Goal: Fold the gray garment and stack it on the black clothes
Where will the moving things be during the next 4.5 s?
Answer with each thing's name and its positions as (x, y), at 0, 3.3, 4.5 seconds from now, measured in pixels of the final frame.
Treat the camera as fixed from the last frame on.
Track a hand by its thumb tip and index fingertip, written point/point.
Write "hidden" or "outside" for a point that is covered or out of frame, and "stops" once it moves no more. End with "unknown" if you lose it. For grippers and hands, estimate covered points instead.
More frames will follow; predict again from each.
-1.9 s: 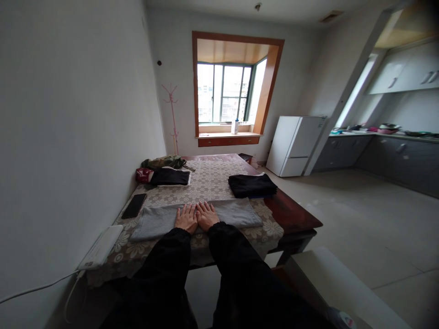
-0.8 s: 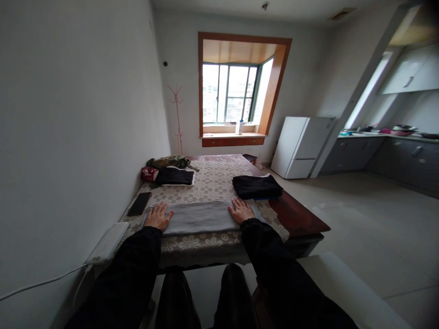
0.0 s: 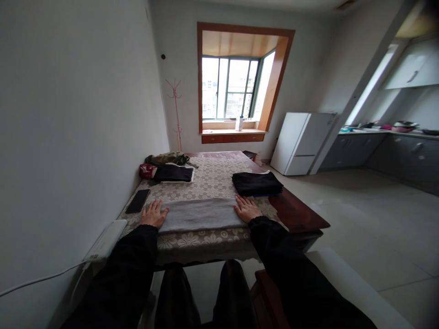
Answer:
gray garment: (200, 215) (217, 212) (221, 213)
left hand: (166, 208)/(161, 200) (195, 209)/(195, 201) (204, 199)/(204, 193)
right hand: (235, 206)/(235, 196) (234, 192)/(227, 198) (242, 203)/(239, 198)

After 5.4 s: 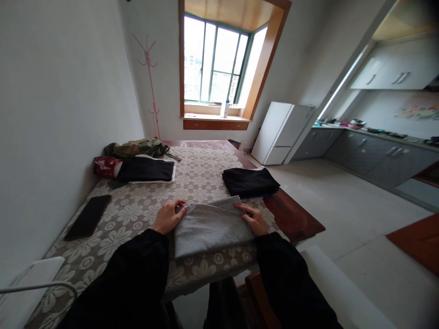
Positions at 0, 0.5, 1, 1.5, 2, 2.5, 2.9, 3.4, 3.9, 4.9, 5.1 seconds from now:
left hand: (187, 209)/(187, 205) (184, 207)/(186, 204) (174, 206)/(181, 202) (176, 205)/(181, 205) (178, 206)/(180, 208) (178, 205)/(179, 208) (180, 204)/(179, 204) (187, 215)/(186, 209) (189, 217)/(186, 209) stops

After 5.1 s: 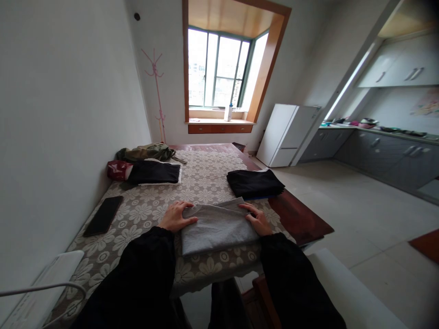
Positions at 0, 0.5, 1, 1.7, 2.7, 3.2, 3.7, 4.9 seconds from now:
left hand: (196, 219)/(194, 208) (197, 221)/(195, 208) (197, 223)/(195, 207) (198, 221)/(196, 208) (193, 216)/(195, 207) (192, 216)/(196, 205) (211, 231)/(214, 211) (195, 241)/(192, 221)
right hand: (247, 216)/(239, 206) (247, 216)/(239, 205) (247, 217)/(239, 206) (205, 236)/(195, 229) (238, 237)/(232, 226) (217, 228)/(213, 212) (210, 231)/(212, 210) (204, 273)/(201, 240)

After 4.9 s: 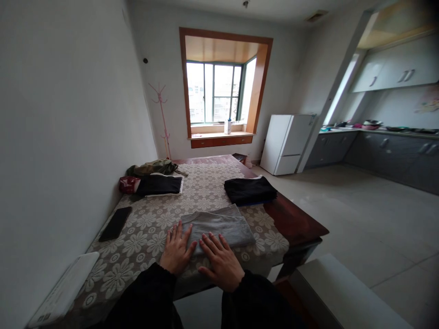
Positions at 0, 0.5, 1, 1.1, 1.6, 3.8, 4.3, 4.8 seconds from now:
gray garment: (215, 229) (215, 229) (215, 229) (215, 229) (212, 228) hidden (253, 186) (251, 186)
left hand: (193, 244)/(190, 226) (186, 248)/(179, 235) (185, 249)/(180, 240) (185, 250)/(180, 241) (185, 250)/(180, 240) (192, 253)/(186, 237) (191, 258)/(186, 237) (189, 208)/(190, 208)

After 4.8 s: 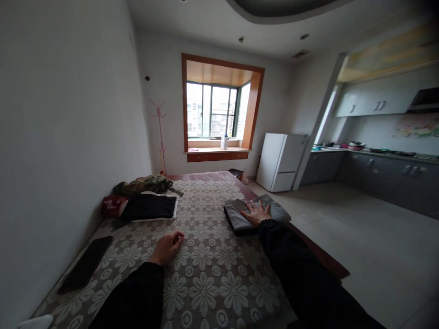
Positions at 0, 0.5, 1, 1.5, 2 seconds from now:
left hand: (184, 238)/(185, 239) (183, 239)/(186, 238) (175, 230)/(179, 226) (177, 228)/(179, 228) (175, 233)/(180, 227)
right hand: (242, 211)/(246, 203) (234, 208)/(237, 201) (163, 220)/(169, 209) (166, 215)/(167, 210) (165, 213)/(164, 209)

